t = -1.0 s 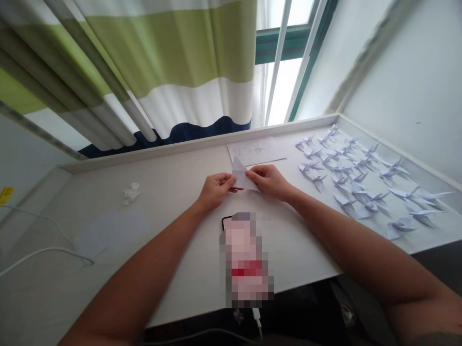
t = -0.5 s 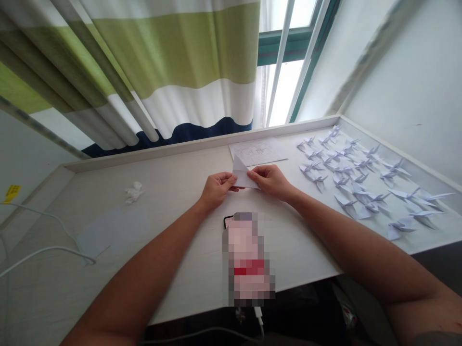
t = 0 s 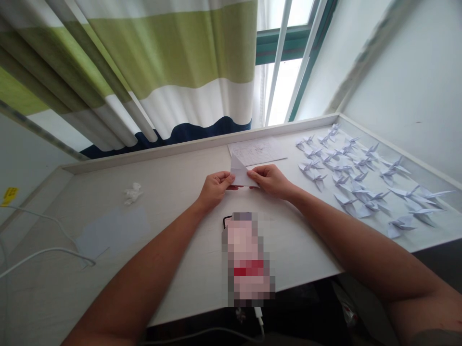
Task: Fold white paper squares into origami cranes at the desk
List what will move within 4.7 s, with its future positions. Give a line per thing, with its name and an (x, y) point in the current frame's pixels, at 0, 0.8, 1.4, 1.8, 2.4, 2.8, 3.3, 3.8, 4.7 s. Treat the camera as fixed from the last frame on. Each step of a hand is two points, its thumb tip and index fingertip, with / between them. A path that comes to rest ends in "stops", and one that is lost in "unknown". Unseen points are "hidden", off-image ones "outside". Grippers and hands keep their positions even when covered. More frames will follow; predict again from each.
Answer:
left hand: (240, 175)/(240, 178) (237, 172)/(238, 176) (234, 170)/(236, 174) (236, 171)/(236, 174) (239, 174)/(238, 178) (241, 179)/(234, 187) (233, 176)/(222, 181) (234, 175)/(228, 172) (232, 177)/(235, 176)
right hand: (244, 172)/(250, 184) (244, 174)/(252, 186) (245, 175)/(254, 185) (247, 174)/(261, 185) (242, 183)/(240, 162) (242, 185)/(238, 175) (248, 171)/(250, 176) (248, 171)/(247, 172) (248, 176)/(250, 184)

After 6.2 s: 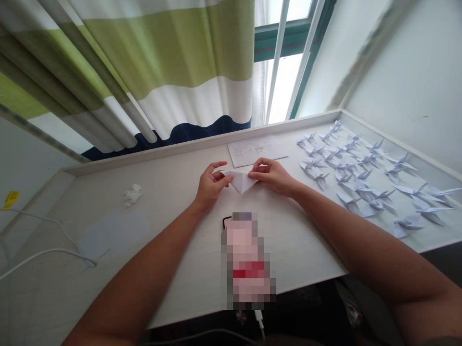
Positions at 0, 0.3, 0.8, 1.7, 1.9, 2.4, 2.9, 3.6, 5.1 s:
white origami paper square: (241, 181) (244, 185) (247, 188) (248, 190) (248, 190) (247, 191) (246, 188) (241, 182) (237, 176)
left hand: (236, 176)/(228, 164) (240, 177)/(232, 167) (247, 186)/(245, 187) (247, 188)/(246, 187) (247, 186)/(244, 189) (247, 187)/(243, 191) (246, 185)/(242, 190) (242, 179)/(240, 184) (236, 176)/(234, 181)
right hand: (246, 176)/(253, 173) (241, 179)/(246, 183) (244, 171)/(244, 178) (243, 168)/(244, 172) (245, 167)/(243, 171) (246, 163)/(245, 171) (244, 166)/(250, 180) (241, 175)/(253, 188) (239, 180)/(251, 189)

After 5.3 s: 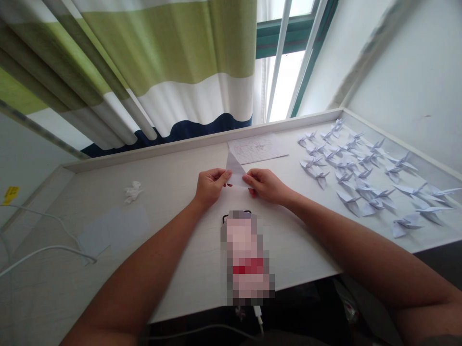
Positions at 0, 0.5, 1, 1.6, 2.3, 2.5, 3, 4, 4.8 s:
white origami paper square: (235, 174) (234, 172) (232, 169) (231, 165) (240, 173) (239, 173) (235, 170) (244, 182) (242, 181)
left hand: (234, 172)/(233, 177) (232, 169)/(231, 176) (231, 167)/(229, 175) (229, 165)/(226, 167) (236, 173)/(229, 168) (236, 174)/(228, 167) (237, 175)/(219, 163) (234, 183)/(236, 180) (233, 182)/(233, 174)
right hand: (241, 177)/(249, 187) (242, 175)/(254, 187) (245, 177)/(252, 189) (253, 154)/(253, 180) (244, 167)/(242, 179) (244, 169)/(241, 169) (246, 170)/(248, 169) (251, 178)/(247, 178) (250, 179)/(246, 176)

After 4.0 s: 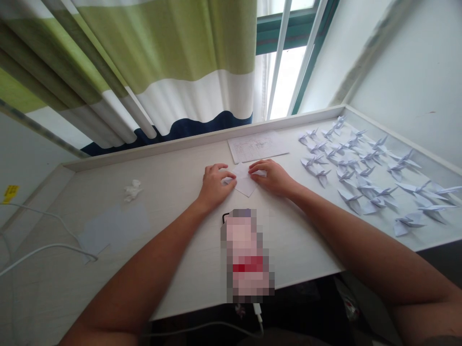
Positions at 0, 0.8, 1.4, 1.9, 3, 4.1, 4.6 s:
white origami paper square: (244, 181) (242, 179) (242, 181) (240, 174) (243, 171) (239, 170) (240, 172)
left hand: (233, 181)/(235, 179) (233, 180)/(233, 173) (230, 179)/(230, 173) (238, 174)/(229, 161) (239, 177)/(239, 181) (241, 177)/(226, 164) (237, 171)/(230, 161)
right hand: (250, 176)/(247, 177) (249, 178)/(246, 174) (250, 177)/(249, 174) (249, 165)/(252, 162) (252, 160)/(254, 152) (244, 172)/(243, 165) (245, 167)/(244, 165)

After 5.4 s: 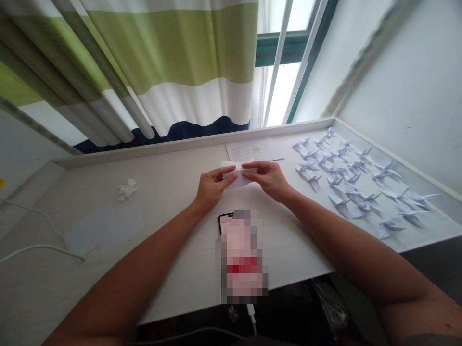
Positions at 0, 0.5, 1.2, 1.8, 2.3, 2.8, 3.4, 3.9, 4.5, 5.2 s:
right hand: (242, 173)/(241, 168) (242, 171)/(240, 167) (241, 175)/(240, 169) (241, 174)/(240, 173) (240, 174)/(240, 171) (238, 175)/(237, 173) (240, 174)/(238, 172) (240, 175)/(240, 176) (239, 177)/(238, 182) (238, 175)/(242, 160)

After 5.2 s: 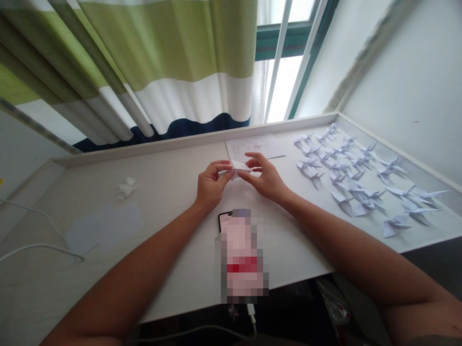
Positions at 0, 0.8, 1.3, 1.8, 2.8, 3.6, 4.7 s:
right hand: (237, 172)/(241, 157) (242, 168)/(239, 172) (243, 167)/(240, 175) (240, 172)/(241, 158) (238, 177)/(236, 181) (238, 174)/(238, 174) (241, 169)/(243, 164)

